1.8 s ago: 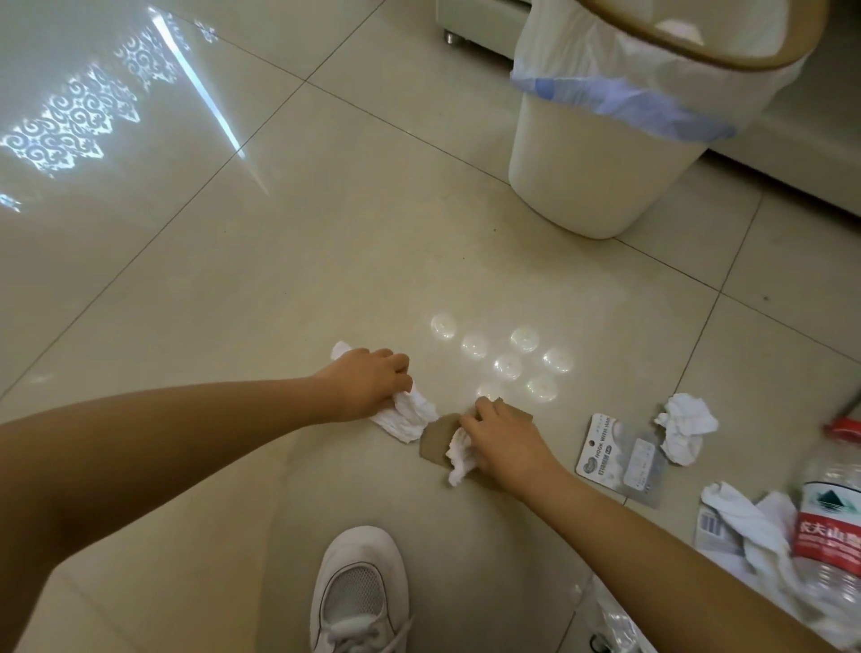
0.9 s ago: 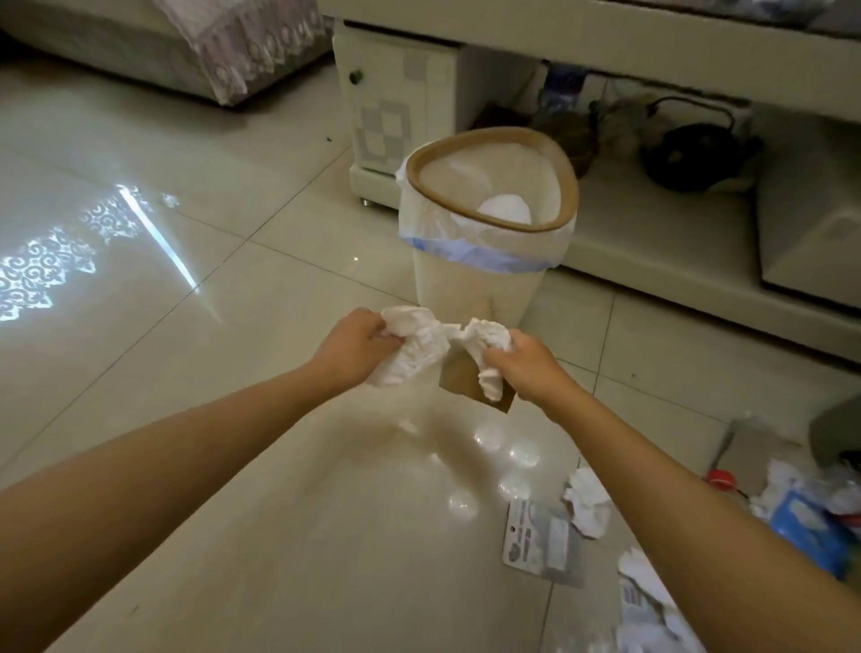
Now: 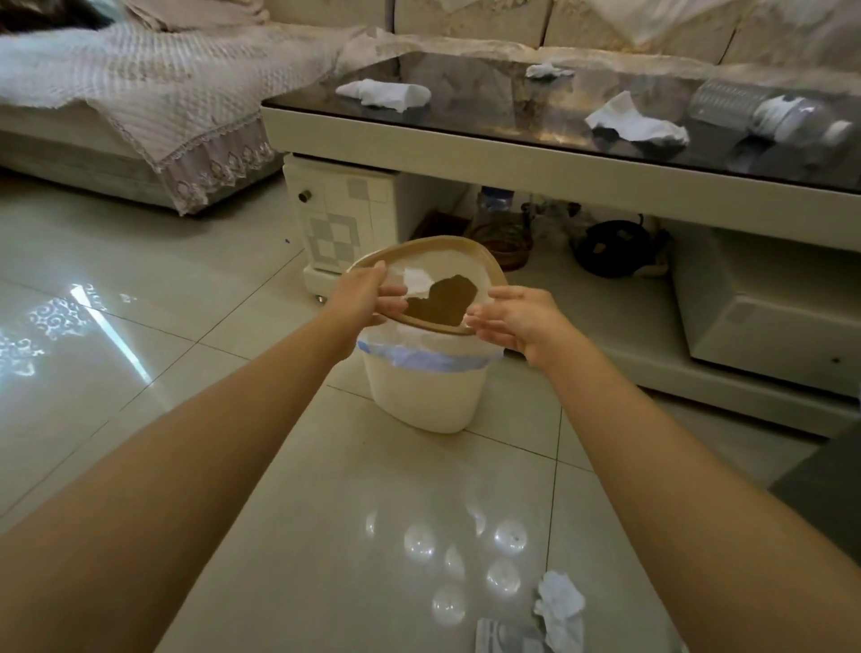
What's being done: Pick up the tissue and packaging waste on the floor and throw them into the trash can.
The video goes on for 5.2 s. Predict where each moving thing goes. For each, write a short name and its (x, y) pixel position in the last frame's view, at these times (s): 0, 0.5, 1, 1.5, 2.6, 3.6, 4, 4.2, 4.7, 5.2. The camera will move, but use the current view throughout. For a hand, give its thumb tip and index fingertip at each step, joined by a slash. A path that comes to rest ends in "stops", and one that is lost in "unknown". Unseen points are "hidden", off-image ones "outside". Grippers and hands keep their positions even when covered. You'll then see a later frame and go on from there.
small crumpled tissue ball: (561, 609) (561, 609) (564, 620) outside (653, 634) (649, 596) (593, 585) (563, 603) (581, 569) (589, 398)
grey and white blister card: (509, 637) (509, 637) outside outside outside (426, 644) stops
long twisted white tissue: outside outside outside outside outside (610, 643) (571, 637) (546, 621) (558, 595) (541, 406)
white tissue sheet: hidden outside outside outside outside (503, 585) (506, 571) (507, 583) (494, 559) (447, 393)
left hand: (381, 264)/(397, 276) (518, 520)/(516, 506) outside/(504, 607) outside outside (466, 580)/(459, 568) (540, 626)/(502, 544) (511, 598)/(500, 561) (495, 547)/(492, 533) (443, 386)/(443, 374)
right hand: (470, 312)/(485, 294) (542, 545)/(529, 513) outside/(546, 591) outside/(638, 650) outside/(658, 648) (621, 623)/(625, 597) (578, 606)/(592, 578) (565, 633)/(569, 580) (573, 587)/(579, 569) (556, 406)/(576, 385)

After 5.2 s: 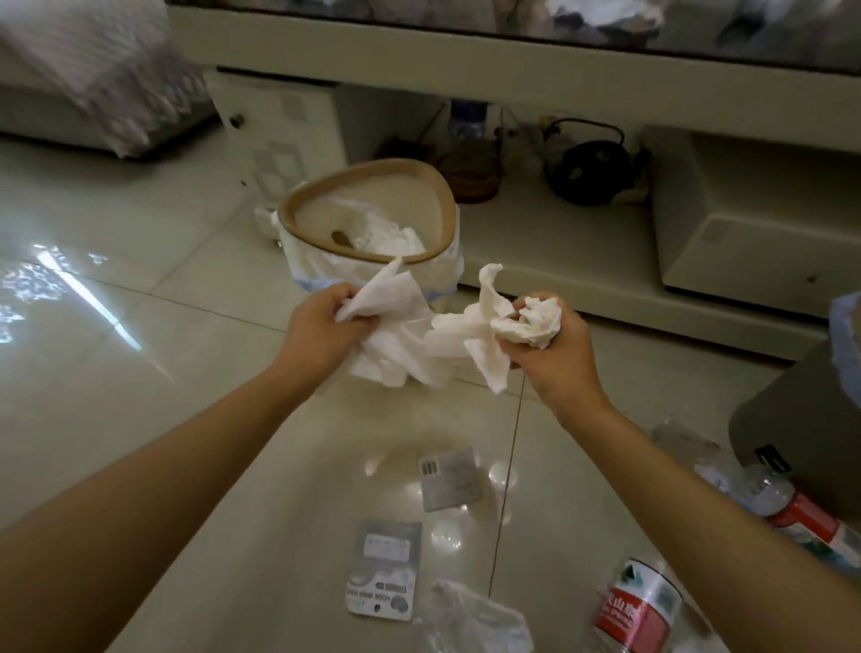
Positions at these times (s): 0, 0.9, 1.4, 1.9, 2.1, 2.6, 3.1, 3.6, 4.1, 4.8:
small crumpled tissue ball: (533, 322) (424, 173) hidden hidden hidden hidden hidden hidden hidden hidden
grey and white blister card: (385, 570) (385, 570) (385, 570) (385, 570) (385, 570) (388, 563) (386, 527) (416, 493) (429, 505) (416, 525)
grey packaging card with barcode: (449, 479) (449, 479) (449, 479) (449, 479) (449, 479) (446, 474) (442, 477) (438, 485) (427, 494) (415, 516)
long twisted white tissue: (478, 331) (390, 191) hidden hidden hidden hidden hidden hidden hidden hidden
white tissue sheet: (393, 327) (391, 234) (364, 221) stops
clear plastic wrapper with tissue: (474, 623) (474, 623) (474, 623) (474, 623) (474, 623) (474, 623) (474, 623) (474, 623) (465, 649) outside
left hand: (374, 316)/(376, 304) (376, 180)/(354, 154) (389, 216)/(387, 218) (442, 396)/(437, 393) (443, 465)/(434, 449) (385, 596)/(399, 504) (395, 525)/(384, 501) (408, 446)/(419, 469) (432, 496)/(423, 480) (422, 520)/(414, 502)
right hand: (493, 331)/(514, 306) (397, 186)/(420, 161) (391, 214)/(397, 176) (513, 405)/(504, 379) (509, 473)/(498, 449) (468, 525)/(449, 466) (452, 500)/(443, 435) (450, 487)/(453, 468) (427, 620)/(468, 566) outside

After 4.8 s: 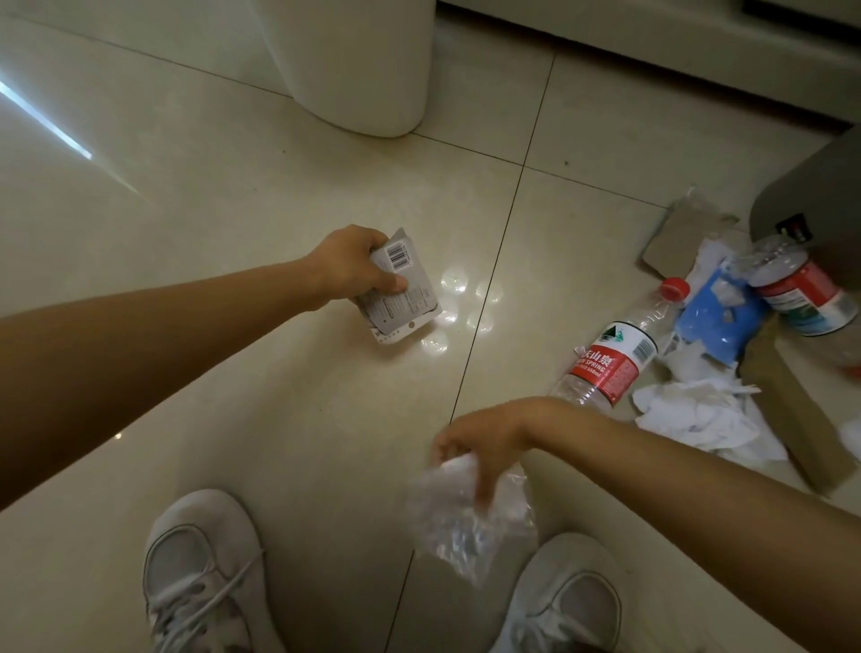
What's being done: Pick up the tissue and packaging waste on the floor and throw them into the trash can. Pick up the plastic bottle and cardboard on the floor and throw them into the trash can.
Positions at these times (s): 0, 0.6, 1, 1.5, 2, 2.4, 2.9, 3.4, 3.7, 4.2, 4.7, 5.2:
grey and white blister card: (400, 291) (395, 324) (382, 309) outside outside hidden hidden hidden hidden hidden hidden hidden
grey packaging card with barcode: (398, 283) (394, 310) (385, 294) (355, 14) outside hidden hidden hidden hidden hidden hidden hidden
clear plastic wrapper with tissue: (471, 514) (463, 539) (470, 524) (472, 88) outside outside stops
small green clip with black ring: hidden hidden hidden (476, 69) outside outside hidden hidden hidden hidden hidden hidden
plastic bottle with red cap and label: (618, 357) (618, 357) (618, 357) (618, 357) (618, 357) (618, 357) (618, 357) (618, 357) (618, 357) (639, 365) (626, 301) (677, 268)
blue blister package: (720, 314) (720, 314) (720, 314) (720, 314) (720, 314) (720, 314) (720, 314) (720, 314) (720, 314) (720, 314) (715, 312) (701, 311)
left hand: (405, 284)/(396, 268) (401, 314)/(393, 297) (394, 299)/(384, 282) outside outside outside outside (570, 177)/(568, 161) (651, 255)/(651, 234) (692, 354)/(700, 297) (629, 302)/(663, 236) (635, 286)/(671, 221)
right hand: (483, 508)/(444, 471) (461, 502)/(432, 492) (467, 485)/(454, 470) (450, 90)/(460, 62) outside outside outside (662, 203)/(673, 154) (711, 282)/(718, 249) (713, 342)/(738, 307) (680, 326)/(719, 301) (665, 325)/(684, 319)

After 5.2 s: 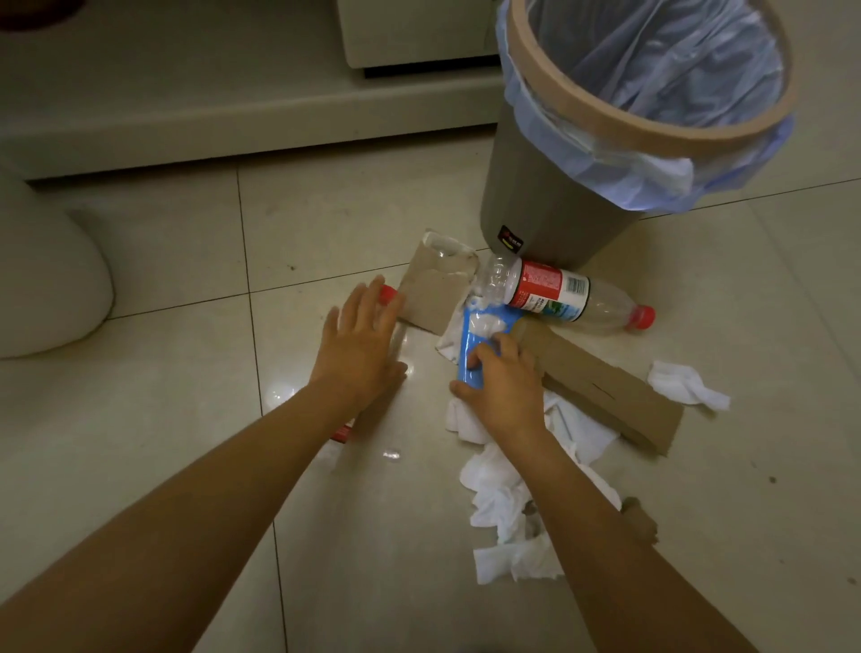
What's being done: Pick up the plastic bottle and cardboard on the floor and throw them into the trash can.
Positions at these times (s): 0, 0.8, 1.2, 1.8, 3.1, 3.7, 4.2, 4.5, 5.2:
plastic bottle with red cap and label: (350, 397) (285, 372) stops
blue blister package: (484, 342) (440, 337) (445, 344) (455, 331) (362, 396) (293, 403) (128, 306) outside outside
large white tissue wad: (495, 474) (495, 474) (495, 474) (495, 474) (457, 473) (453, 394) (364, 334) (138, 170) outside
long brown cardboard strip: (603, 388) (603, 388) (601, 383) (596, 379) (507, 409) stops
left hand: (404, 362)/(397, 289) (407, 351)/(405, 346) (425, 350)/(393, 325) (450, 350)/(426, 343) (373, 413)/(360, 396) (307, 416)/(297, 399) (176, 330)/(178, 305) outside outside
right hand: (455, 380)/(470, 361) (472, 356)/(491, 330) (530, 382)/(556, 332) (514, 387)/(519, 344) (467, 469)/(486, 463) (464, 399)/(469, 368) (323, 332)/(330, 301) outside unknown

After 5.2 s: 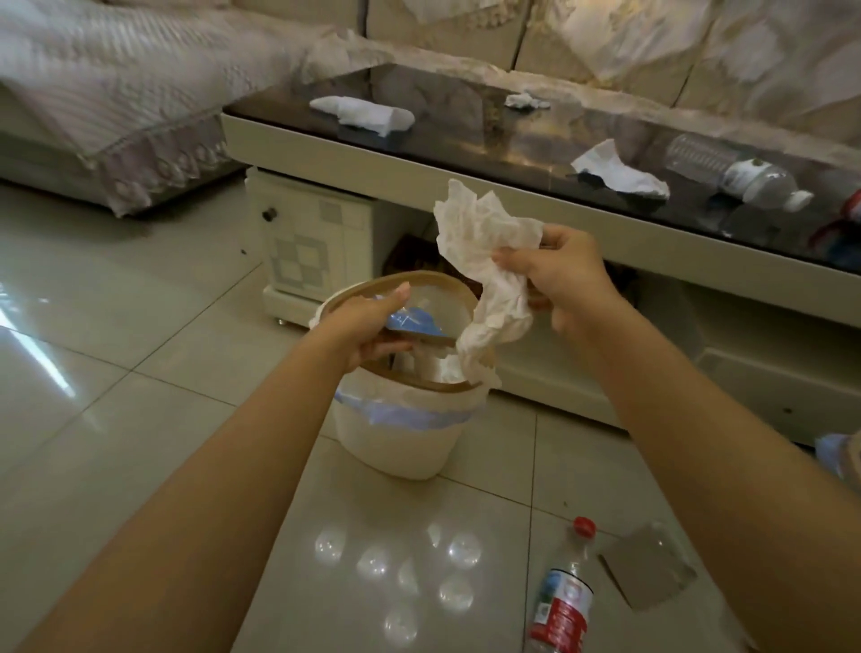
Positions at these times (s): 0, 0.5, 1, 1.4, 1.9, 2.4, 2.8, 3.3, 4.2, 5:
blue blister package: (414, 323) (417, 345) (417, 345) hidden hidden hidden hidden hidden hidden hidden
large white tissue wad: (487, 267) (449, 254) (433, 318) (423, 345) (411, 352) (384, 338) (384, 338) hidden hidden hidden
left hand: (411, 288)/(416, 306) (407, 345)/(379, 293) (411, 318)/(409, 283) (412, 360)/(397, 360) (391, 315)/(403, 315) (472, 336)/(476, 316) (598, 471)/(608, 446) outside/(721, 633) outside outside
right hand: (493, 250)/(505, 232) (448, 242)/(458, 231) (429, 314)/(434, 294) (406, 364)/(425, 361) (405, 366)/(408, 380) (487, 375)/(479, 340) (632, 526)/(627, 467) outside outside outside

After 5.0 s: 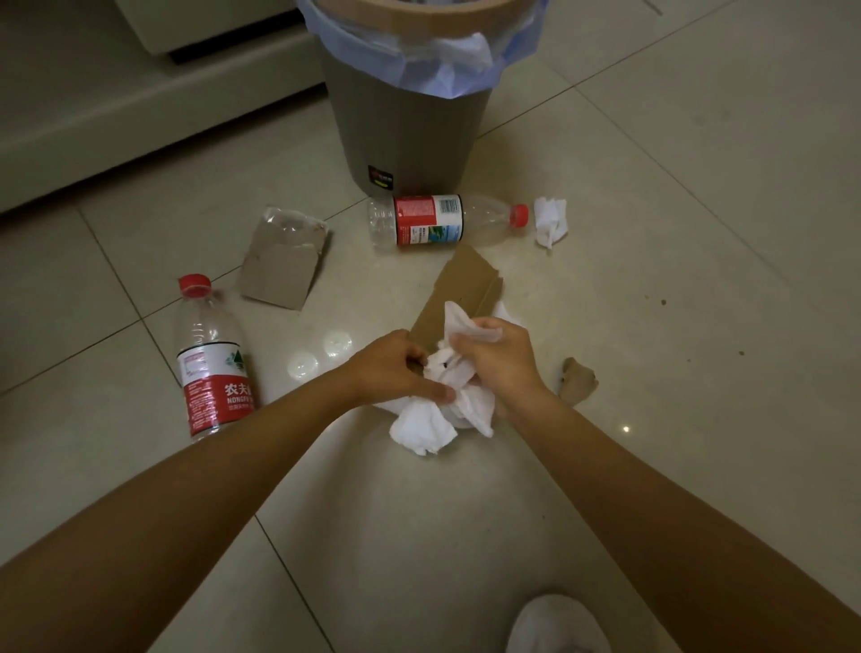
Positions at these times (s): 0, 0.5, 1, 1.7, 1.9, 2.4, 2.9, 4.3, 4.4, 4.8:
long brown cardboard strip: (455, 299) (449, 304) (410, 303) (334, 311) (319, 299) (249, 286) (148, 315) hidden hidden hidden
torn white tissue bunch: (444, 388) (405, 360) (372, 345) (313, 351) (300, 345) (235, 302) (159, 333) hidden hidden hidden
folded white tissue: (506, 318) (506, 318) (438, 351) (384, 402) (361, 407) (355, 376) (324, 387) hidden hidden hidden
left hand: (457, 394)/(435, 382) (400, 335)/(385, 338) (347, 331)/(337, 333) (289, 343)/(283, 348) (283, 340)/(279, 340) (227, 317)/(224, 321) (157, 361)/(159, 361) unknown
right hand: (451, 337)/(453, 331) (454, 401)/(500, 316) (418, 372)/(443, 322) (357, 383)/(369, 342) (343, 348)/(345, 342) (388, 366)/(388, 351) (345, 426)/(335, 367) unknown

